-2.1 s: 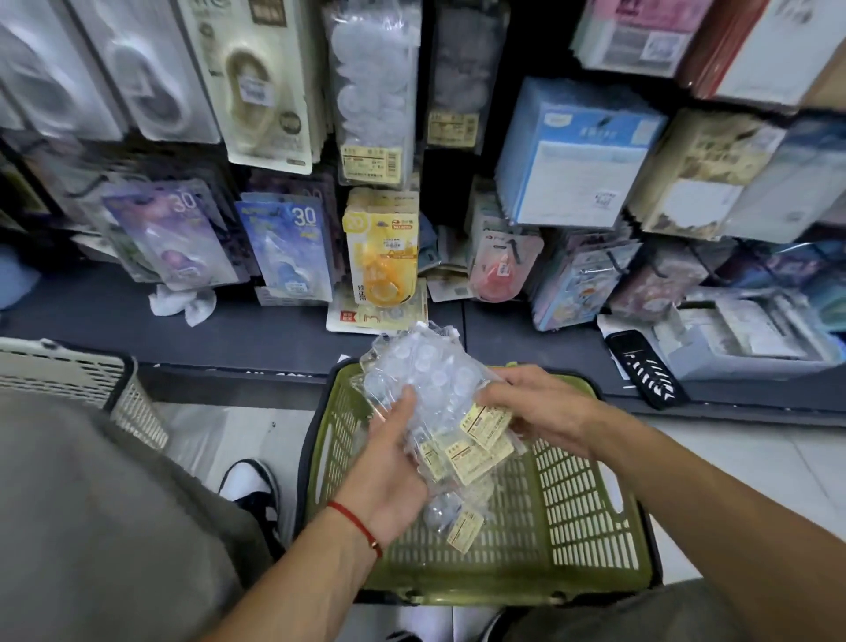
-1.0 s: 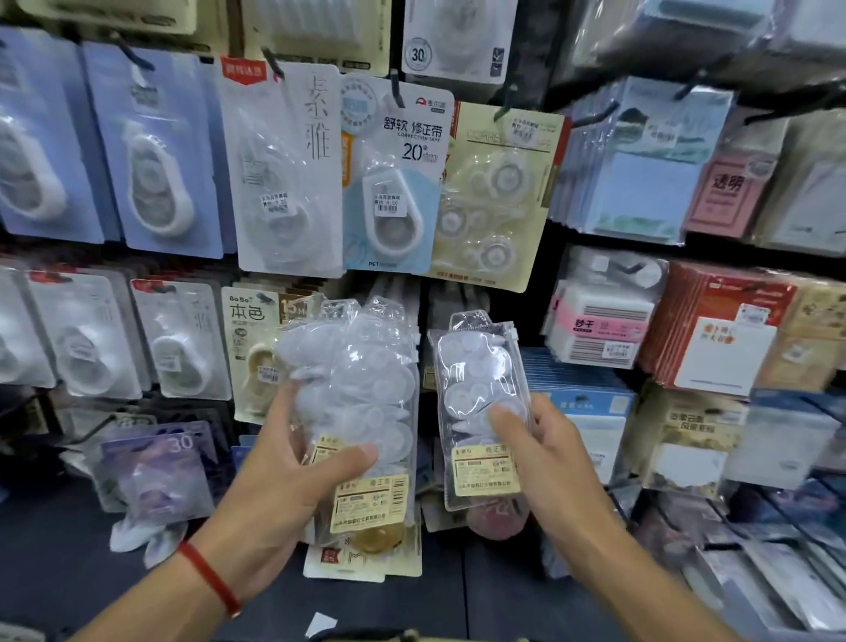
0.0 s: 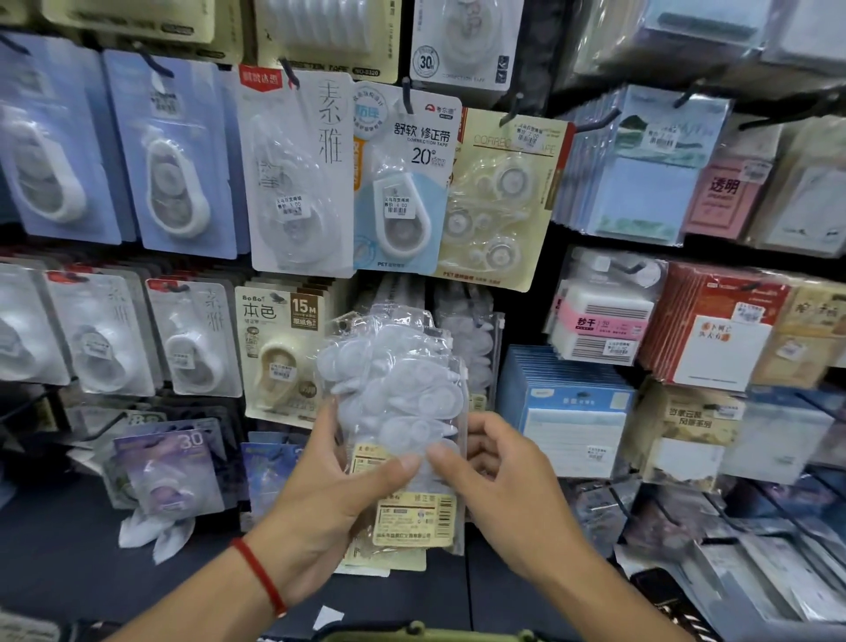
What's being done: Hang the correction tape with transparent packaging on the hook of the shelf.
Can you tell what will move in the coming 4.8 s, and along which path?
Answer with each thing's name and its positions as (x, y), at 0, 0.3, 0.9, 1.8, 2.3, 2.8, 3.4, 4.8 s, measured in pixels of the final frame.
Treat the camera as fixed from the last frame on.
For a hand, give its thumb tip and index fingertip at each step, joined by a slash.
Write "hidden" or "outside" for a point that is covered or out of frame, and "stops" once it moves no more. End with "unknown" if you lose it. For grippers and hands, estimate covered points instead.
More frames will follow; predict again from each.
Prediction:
stack of clear correction tape packs: (377, 410) (365, 397) (356, 394) (364, 407) (363, 405) (383, 413) (378, 404) (464, 394)
clear correction tape pack: (420, 443) (484, 425) (476, 409) hidden hidden hidden hidden hidden
clear correction tape pack: hidden hidden hidden hidden hidden (465, 414) (484, 411) hidden
left hand: (427, 479)/(388, 388) (399, 452)/(360, 377) (383, 447)/(351, 375) (374, 420)/(370, 390) (358, 424)/(369, 382) (403, 443)/(400, 402) (379, 445)/(382, 399) (400, 475)/(419, 413)
right hand: (432, 442)/(440, 431) (504, 415)/(500, 412) (503, 400)/(513, 378) (506, 409)/(502, 415) (498, 408)/(505, 403) (483, 410)/(481, 434) (513, 397)/(492, 415) (479, 426)/(486, 377)

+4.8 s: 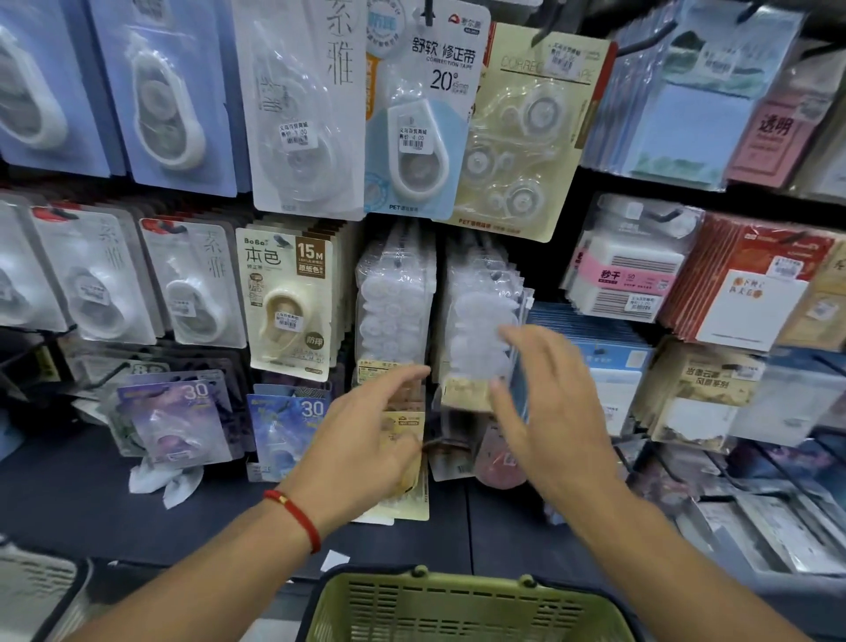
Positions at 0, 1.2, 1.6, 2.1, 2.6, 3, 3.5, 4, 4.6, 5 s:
bunch of clear correction tape packs: hidden outside outside outside outside outside outside outside (346, 598) (359, 362)
clear correction tape pack: hidden outside outside outside outside outside outside outside (449, 555) (492, 358)
left hand: (411, 427)/(432, 365) outside outside outside outside outside outside/(284, 637) outside (351, 614)/(336, 558) (377, 377)/(316, 300)
right hand: (494, 380)/(503, 330) outside outside outside outside outside outside outside (458, 544)/(446, 532) (512, 346)/(502, 356)

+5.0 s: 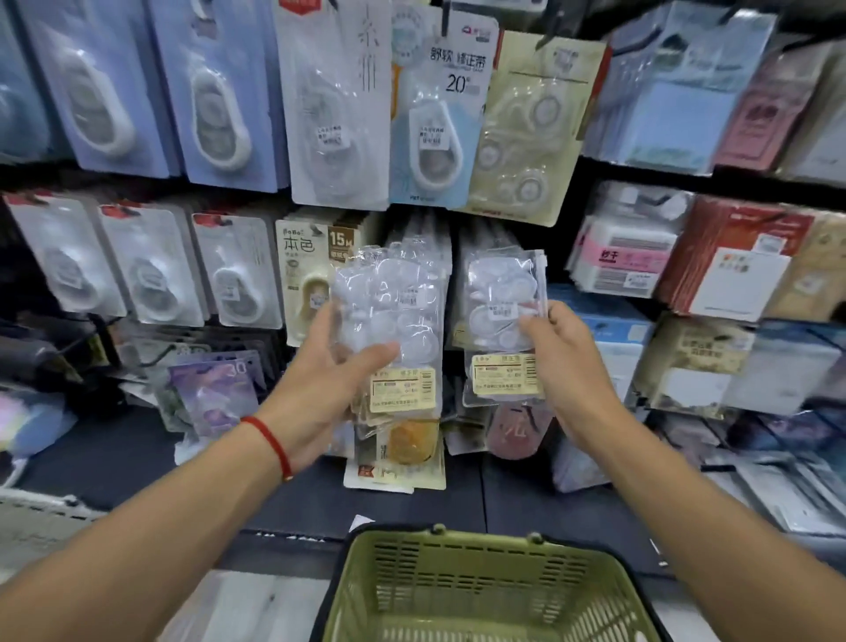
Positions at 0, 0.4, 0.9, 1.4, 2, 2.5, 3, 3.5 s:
bunch of clear correction tape packs: (389, 331) (391, 333) (421, 331) (416, 333) (424, 331) (412, 327) (451, 336) (503, 330)
clear correction tape pack: hidden hidden (470, 332) (513, 324) hidden hidden hidden hidden
clear correction tape pack: hidden hidden hidden hidden (488, 343) (511, 335) hidden hidden
left hand: (406, 341)/(349, 279) (402, 342)/(363, 285) (467, 345)/(427, 310) (432, 334)/(407, 293) (458, 335)/(431, 307) (423, 343)/(415, 301) (439, 359)/(429, 316) (469, 369)/(457, 300)
right hand: (521, 316)/(512, 327) (529, 317)/(522, 307) (492, 339)/(490, 339) (540, 323)/(537, 326) (495, 337)/(494, 352) (525, 322)/(517, 335) (499, 338)/(494, 322) (528, 321)/(515, 335)

